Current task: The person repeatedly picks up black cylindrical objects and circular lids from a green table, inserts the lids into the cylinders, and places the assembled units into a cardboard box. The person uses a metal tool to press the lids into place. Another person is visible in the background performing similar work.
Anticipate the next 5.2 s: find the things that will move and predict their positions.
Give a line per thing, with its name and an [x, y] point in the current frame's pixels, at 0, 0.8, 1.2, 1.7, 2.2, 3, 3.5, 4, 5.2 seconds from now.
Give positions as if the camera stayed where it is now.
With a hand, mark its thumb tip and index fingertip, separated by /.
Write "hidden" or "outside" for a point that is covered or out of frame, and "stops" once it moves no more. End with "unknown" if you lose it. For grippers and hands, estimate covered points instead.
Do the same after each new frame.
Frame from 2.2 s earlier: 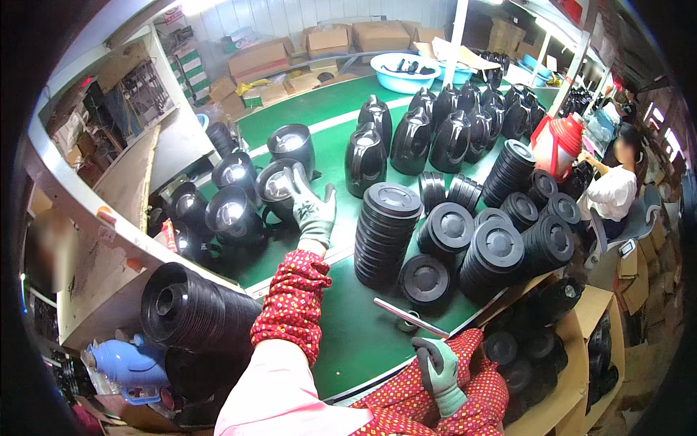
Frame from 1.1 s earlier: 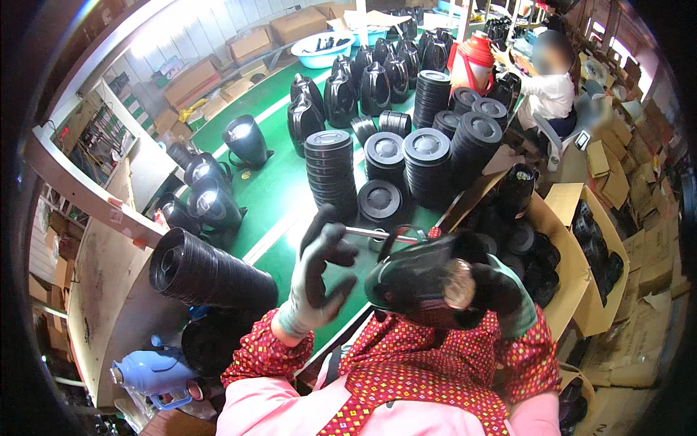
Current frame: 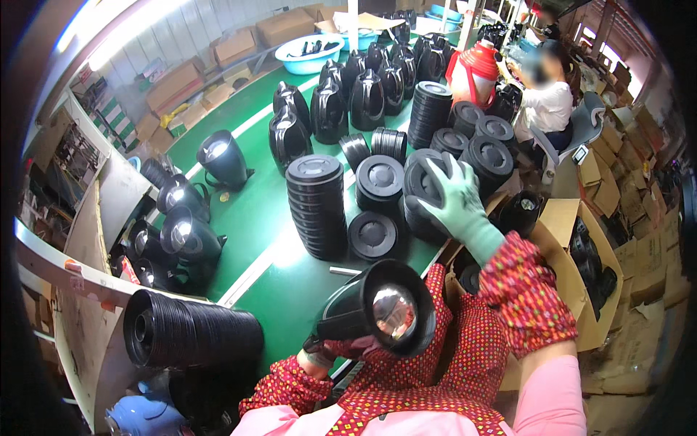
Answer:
black thermos jug: [376, 308] [435, 371] [452, 404] [457, 386] [463, 380] [471, 365] [460, 371] [501, 355] [501, 355]
metal T-handle tool: [348, 271] [348, 271] [348, 271] [348, 271] [348, 271] [348, 271] [369, 271] [466, 285] [512, 314]
black round lid: [429, 174] [514, 385] [522, 430] [524, 404] [527, 399] [539, 377] [484, 339] [492, 338] [487, 323]
left hand: [372, 313]/[381, 287] [411, 349]/[426, 318] [403, 360]/[416, 325] [414, 361]/[419, 323] [414, 365]/[422, 326] [450, 364]/[454, 335] [340, 284]/[352, 254] [428, 303]/[441, 277] [529, 375]/[523, 364]
right hand: [417, 209]/[426, 162] [471, 407]/[510, 345] outside/[536, 363] [520, 401]/[531, 348] [519, 402]/[525, 347] [532, 380]/[540, 329] [474, 327]/[461, 320] [501, 296]/[515, 267] [487, 318]/[489, 305]

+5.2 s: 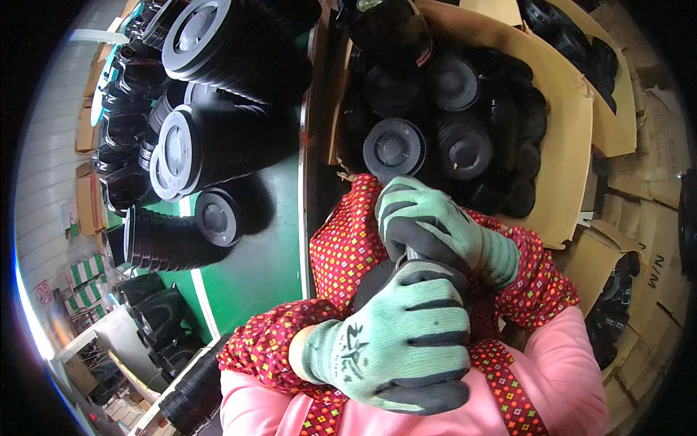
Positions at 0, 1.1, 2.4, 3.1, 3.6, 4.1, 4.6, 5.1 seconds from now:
black thermos jug: [376, 292] [376, 292] [376, 292] [376, 292] [376, 292] [394, 301] [417, 312] [446, 325]
metal T-handle tool: [414, 255] [415, 284] [423, 263] [412, 265] [442, 261] [408, 268] [411, 276] [445, 281]
black round lid: [379, 281] [410, 325] [424, 302] [398, 303] [442, 308] hidden hidden hidden
left hand: [442, 410]/[449, 369] [399, 272]/[404, 231] [371, 367]/[402, 293] [398, 249]/[405, 222] [406, 303]/[425, 272] [510, 308]/[518, 263] [502, 353]/[514, 328] [438, 279]/[462, 219]
right hand: [398, 245]/[385, 228] [465, 313]/[449, 271] [436, 290]/[444, 239] [444, 308]/[441, 234] [388, 200]/[369, 204] [365, 281]/[375, 273] [385, 290]/[367, 269] [419, 241]/[372, 199]

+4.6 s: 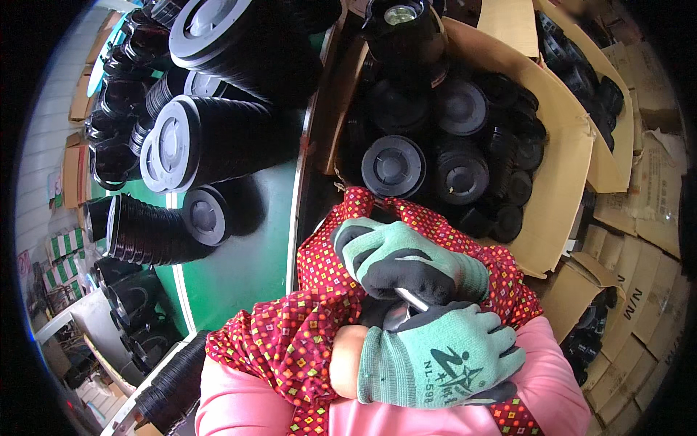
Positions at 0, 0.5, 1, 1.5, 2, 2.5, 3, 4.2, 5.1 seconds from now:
black thermos jug: [419, 363] [425, 366] [400, 337] [205, 340] [55, 196] [106, 168] stops
black thermos jug: [98, 218] [98, 218] [98, 218] [98, 218] [98, 218] [98, 218] [100, 216] [265, 356] [221, 312]
metal T-handle tool: [409, 300] [464, 296] [251, 244] [246, 249] stops
left hand: [486, 376]/[498, 353] [436, 305]/[470, 255] [292, 228]/[253, 196] [252, 407]/[235, 383] [71, 198]/[76, 192] [107, 166]/[115, 169] [115, 199]/[102, 204] [257, 361]/[197, 316] [238, 318]/[228, 293]
right hand: [381, 310]/[366, 288] [426, 271]/[380, 220] [422, 350]/[417, 277] [230, 234]/[200, 236] [287, 290]/[273, 274] [292, 299]/[273, 288] [285, 294]/[272, 284] [364, 286]/[337, 278] [224, 229]/[206, 180]

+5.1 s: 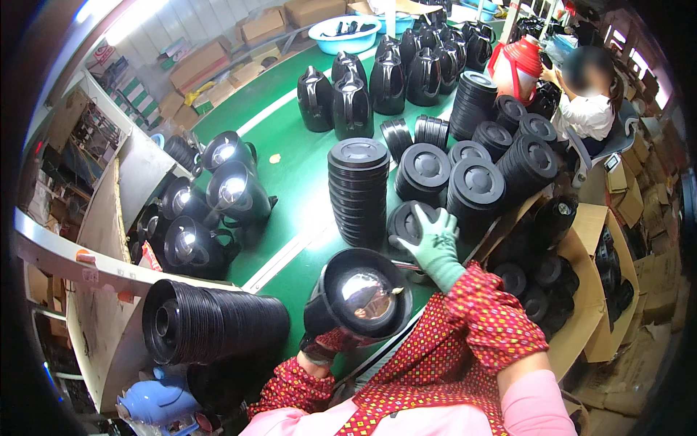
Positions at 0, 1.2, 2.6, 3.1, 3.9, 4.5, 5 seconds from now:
black thermos jug: [357, 294] [487, 379] [472, 384] [495, 398] [502, 392] stops
black round lid: [412, 223] [516, 364] [565, 401] [548, 411] [557, 407] [570, 409] [564, 406]
left hand: [360, 310]/[362, 286] [429, 343]/[430, 312] [450, 375]/[462, 358] [473, 383]/[485, 367] [478, 386]/[491, 370] [485, 389]/[500, 373] [485, 390]/[499, 375]
right hand: [396, 243]/[418, 204] [547, 382]/[556, 325] [536, 430]/[571, 361] outside/[548, 378] [517, 427]/[561, 368] [531, 432]/[572, 371] [524, 426]/[561, 368]

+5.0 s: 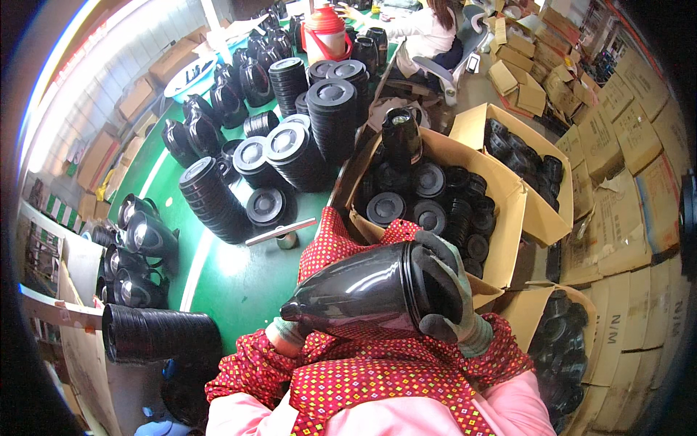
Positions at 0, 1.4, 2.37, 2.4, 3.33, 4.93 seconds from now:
black thermos jug: [357, 291] [294, 294] [262, 328] [263, 328] [225, 348] [346, 277]
black round lid: [431, 283] [361, 258] hidden hidden [274, 271] [274, 271]
black round lid: [110, 332] [110, 332] [110, 332] [116, 337] [326, 282] [424, 263]
left hand: [368, 307]/[379, 288] [290, 300]/[291, 284] [285, 328]/[278, 301] [286, 329]/[278, 301] [300, 316]/[307, 288] [303, 267]/[296, 245]
right hand: [417, 327]/[419, 249] [360, 245]/[357, 209] [137, 358]/[97, 319] [138, 362]/[102, 324] [346, 254]/[334, 234] [423, 248]/[394, 226]

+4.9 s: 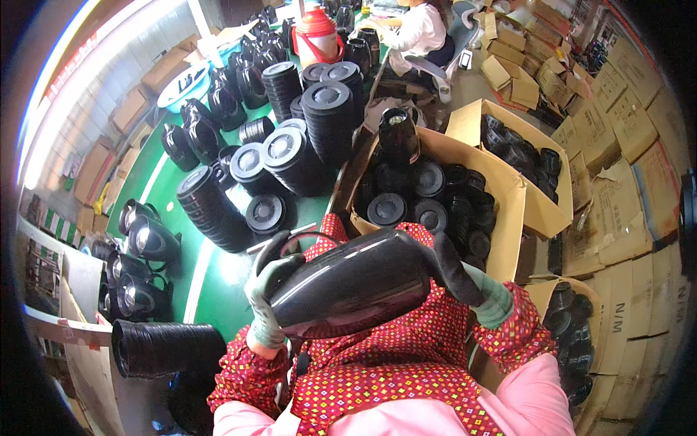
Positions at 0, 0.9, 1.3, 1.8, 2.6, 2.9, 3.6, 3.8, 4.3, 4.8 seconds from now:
black thermos jug: [348, 283] [351, 298] [356, 285] [359, 296] [362, 296] [353, 293] [368, 281] [359, 305] [373, 288] [397, 297]
black round lid: [427, 265] [422, 281] [428, 264] [438, 280] [436, 285] [426, 286] [429, 274] [423, 299] [441, 272] [395, 250]
left hand: [304, 275]/[296, 253] [355, 315]/[364, 297] [331, 291]/[321, 268] [317, 286]/[305, 257] [323, 298]/[314, 273] [324, 291]/[326, 272] [303, 260]/[321, 244] [345, 310]/[351, 287] [345, 288]/[346, 268] [282, 272]/[276, 239]
right hand: [425, 250]/[394, 229] [412, 327]/[406, 246] [430, 265]/[408, 237] [438, 275]/[396, 230] [428, 285]/[404, 239] [441, 285]/[398, 232] [431, 268]/[420, 242] [414, 344]/[417, 261] [438, 279]/[425, 241] [381, 266]/[370, 255]

